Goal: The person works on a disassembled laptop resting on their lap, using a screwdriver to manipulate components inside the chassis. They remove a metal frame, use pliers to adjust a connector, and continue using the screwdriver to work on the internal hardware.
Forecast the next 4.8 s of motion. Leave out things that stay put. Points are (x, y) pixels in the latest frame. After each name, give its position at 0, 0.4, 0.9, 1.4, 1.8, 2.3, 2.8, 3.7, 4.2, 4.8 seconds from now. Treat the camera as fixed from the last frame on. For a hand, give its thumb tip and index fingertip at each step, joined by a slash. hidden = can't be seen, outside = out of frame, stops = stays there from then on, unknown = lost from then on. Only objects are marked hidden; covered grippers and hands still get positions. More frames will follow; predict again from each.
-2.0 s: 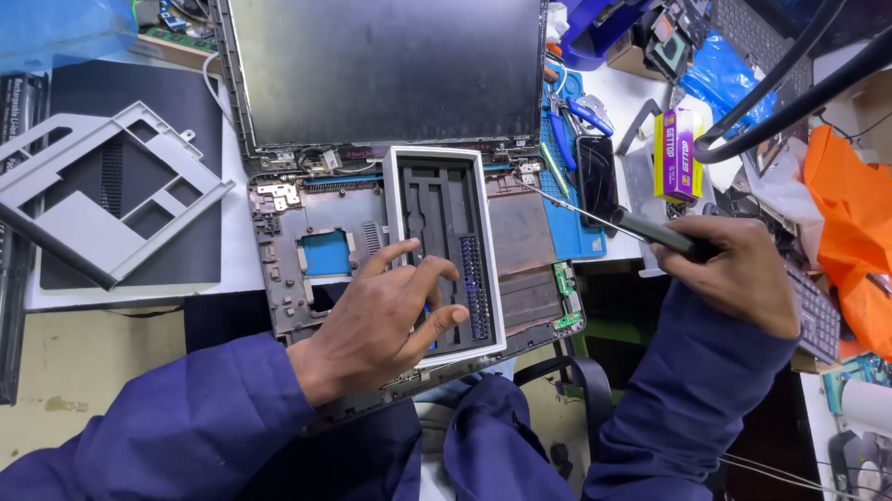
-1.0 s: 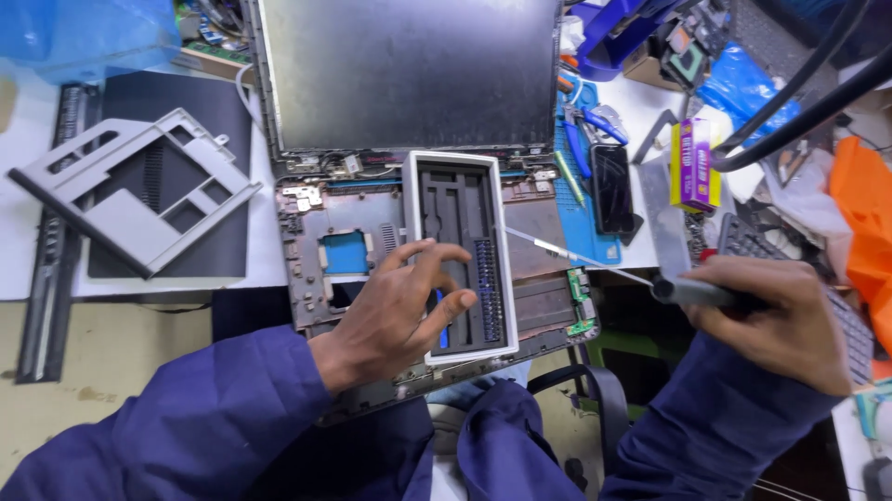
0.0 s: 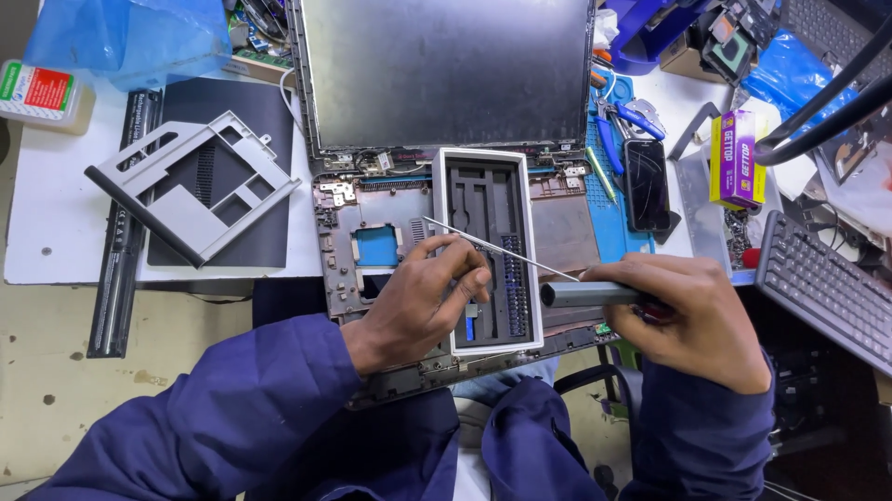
grey electric screwdriver: (596, 294) (598, 293) (600, 292) (639, 370) (523, 427) (581, 381) (620, 359) (649, 379) (647, 362) (579, 378)
long thin red-handled screwdriver: (537, 264) (536, 263) (538, 262) (582, 312) (508, 361) (533, 345) (572, 341) (611, 340) (607, 299) (555, 329)
left hand: (484, 273)/(482, 285) (483, 272)/(483, 285) (482, 273)/(485, 281) (462, 284)/(473, 272) (473, 274)/(472, 252) (483, 278)/(481, 262) (498, 307)/(479, 303) (497, 336)/(485, 314) (496, 307)/(479, 296) (494, 302)/(491, 297)
right hand: (612, 302)/(587, 275) (616, 302)/(588, 277) (621, 302)/(591, 278) (653, 375)/(635, 346) (547, 418)/(541, 397) (598, 382)/(584, 368) (652, 343)/(627, 327) (709, 352)/(675, 342) (689, 361)/(665, 331) (625, 362)/(597, 347)

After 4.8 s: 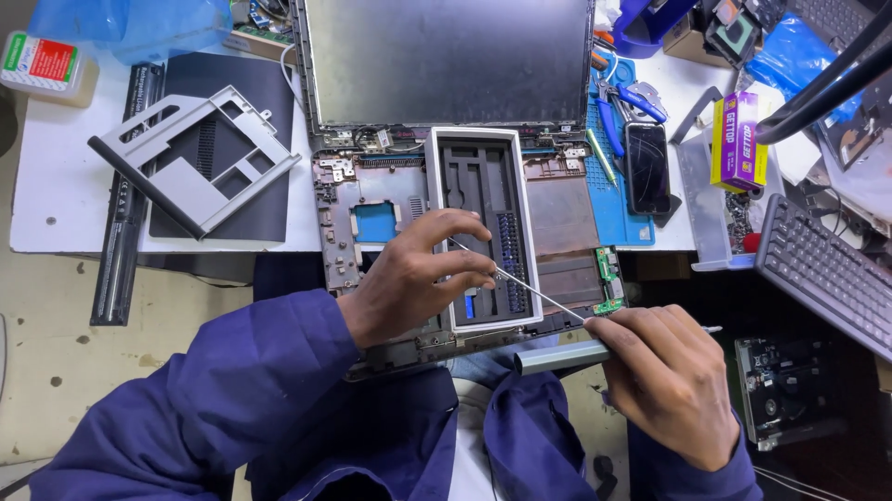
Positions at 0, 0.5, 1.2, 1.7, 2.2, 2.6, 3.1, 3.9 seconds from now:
grey electric screwdriver: (574, 354) (572, 358) (681, 209) (669, 195) (687, 200) (784, 216) (712, 79) (682, 100)
long thin red-handled screwdriver: (551, 301) (554, 308) hidden hidden hidden (685, 236) stops
left hand: (492, 278)/(488, 273) (491, 279)/(487, 272) (491, 272)/(499, 233) (484, 263)/(497, 229) stops
right hand: (621, 338)/(592, 322) (613, 337)/(589, 326) (691, 232)/(692, 220) (683, 211)/(687, 210) (695, 215)/(696, 215) (756, 184)/(812, 208) (697, 101)/(685, 64) (663, 111)/(664, 90)

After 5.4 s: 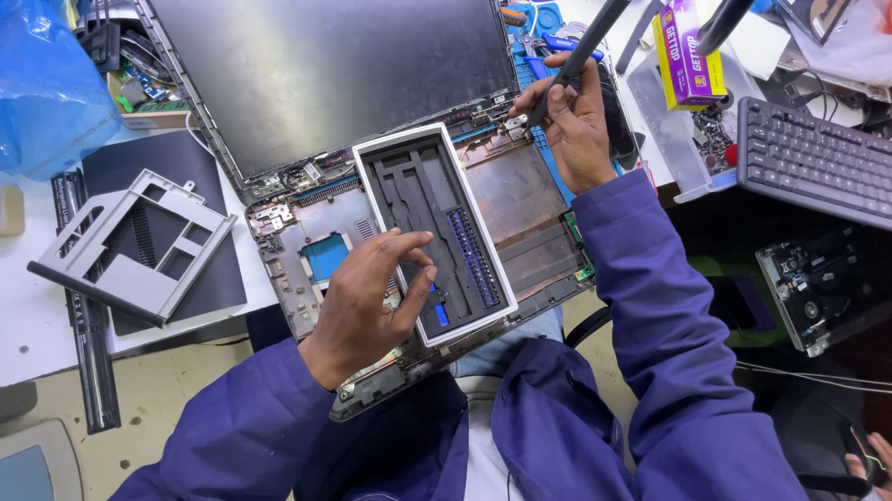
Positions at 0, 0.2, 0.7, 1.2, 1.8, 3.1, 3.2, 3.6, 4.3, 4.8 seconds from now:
grey electric screwdriver: (578, 56) (573, 54) (572, 56) (566, 56) (570, 61) (576, 59) (576, 59) (580, 59) (511, 116) (503, 119)
right hand: (554, 86)/(549, 66) (548, 83)/(543, 71) (542, 82)/(558, 69) (537, 84)/(550, 72) (539, 86)/(552, 75) (544, 84)/(555, 69) (544, 84)/(555, 69) (546, 85)/(557, 67) (534, 138)/(531, 123) (529, 142)/(535, 123)

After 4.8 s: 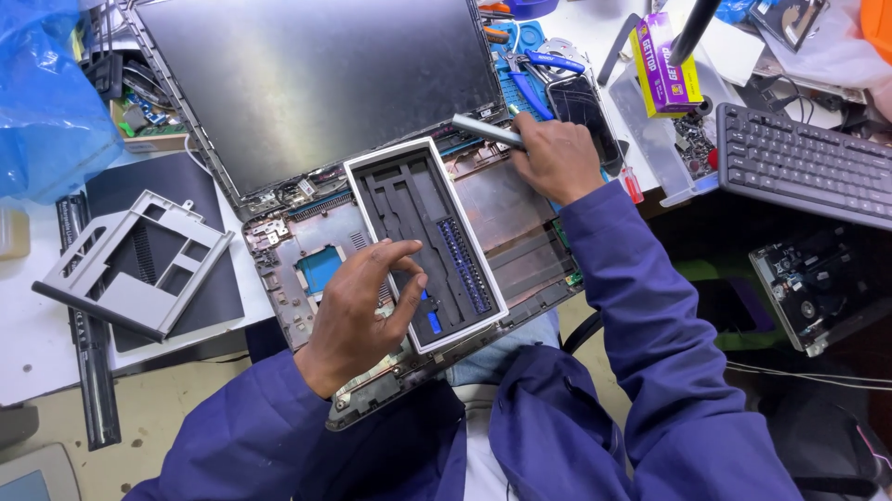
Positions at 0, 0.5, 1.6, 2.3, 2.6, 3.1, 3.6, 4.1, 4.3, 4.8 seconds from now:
grey electric screwdriver: (491, 131) (602, 47) (594, 22) (604, 122) (593, 123) (595, 123) (600, 135) stops
left hand: (418, 280)/(422, 244) (421, 281)/(419, 252) (421, 282)/(418, 251) (432, 290)/(436, 250) (430, 291)/(434, 251) (428, 291)/(433, 252) (431, 286)/(428, 249) (431, 287)/(431, 252) (433, 288)/(433, 254) (389, 308)/(372, 222)
right hand: (518, 152)/(523, 134) (605, 74)/(618, 72) (584, 74)/(589, 41) (620, 170)/(611, 136) (605, 165)/(600, 139) (599, 168)/(601, 142) (467, 350)/(467, 306) (474, 328)/(468, 313) (479, 327)/(475, 318) (542, 332)/(508, 322)

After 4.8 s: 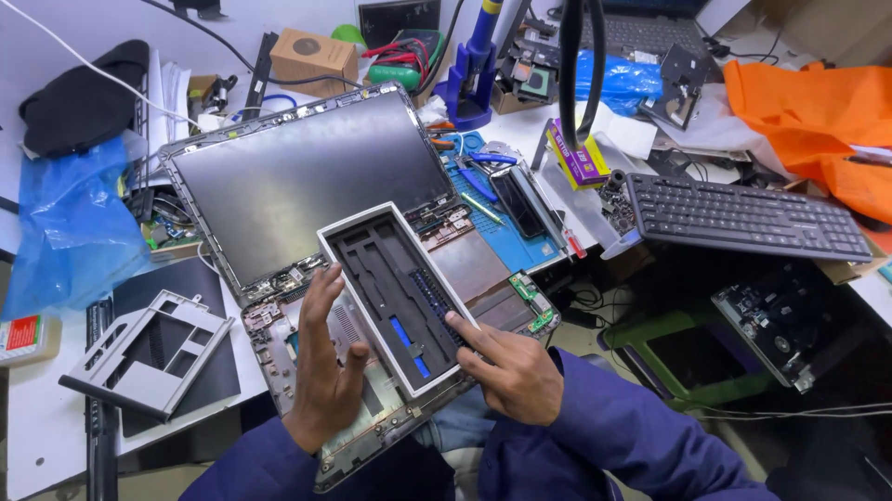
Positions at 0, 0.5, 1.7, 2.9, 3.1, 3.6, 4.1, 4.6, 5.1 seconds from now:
white screwdriver kit box with black tray: (400, 298) (567, 355) (587, 45) (521, 70) stops
metal laptop hinge bracket: (457, 218) (457, 218) (457, 218) (457, 218) (457, 218) (440, 208) (453, 182) (485, 306) (487, 301)
left hand: (358, 348)/(343, 283) (358, 353)/(346, 289) (386, 356)/(371, 300) (407, 355)/(395, 310) (410, 354)/(399, 310) (413, 371)/(412, 340) (413, 372)/(408, 345) (410, 369)/(406, 341) (427, 386)/(421, 349)
right hand: (501, 368)/(469, 362) (714, 446)/(707, 404) (609, 83)/(614, 71) (702, 13)/outside (605, 88)/(593, 100) (448, 208)/(441, 205) (452, 173)/(450, 169) (488, 299)/(487, 292) (493, 293)/(485, 286)

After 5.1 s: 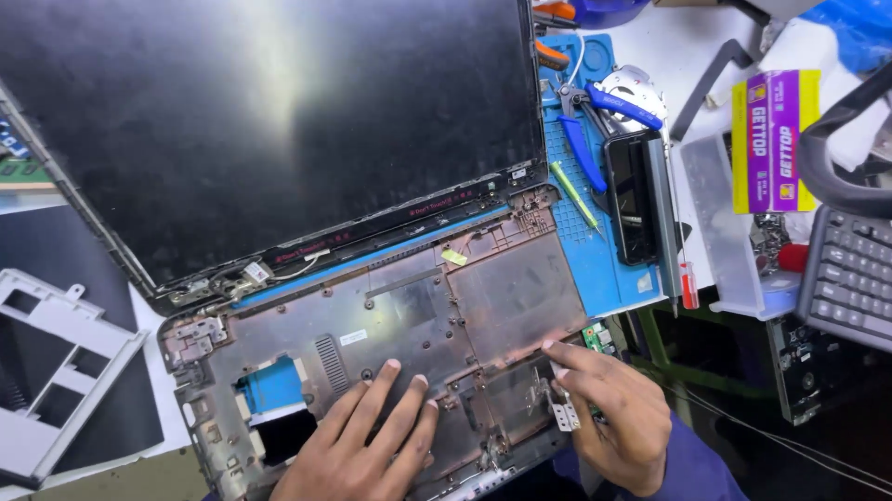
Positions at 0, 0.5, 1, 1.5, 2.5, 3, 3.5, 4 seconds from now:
metal laptop hinge bracket: (557, 406) (539, 381) (533, 378) (522, 364) (665, 378) (594, 278) (599, 269) (599, 269)
left hand: (434, 466)/(436, 411) (431, 445)/(434, 410) (443, 479)/(438, 404) (430, 470)/(434, 414) outside outside outside/(396, 493) outside
right hand: (565, 380)/(559, 374) (550, 354)/(544, 352) (541, 369)/(537, 361) (539, 364)/(531, 358) (672, 398)/(673, 382) (618, 269)/(608, 260) (506, 464)/(488, 399) (475, 468)/(457, 412)

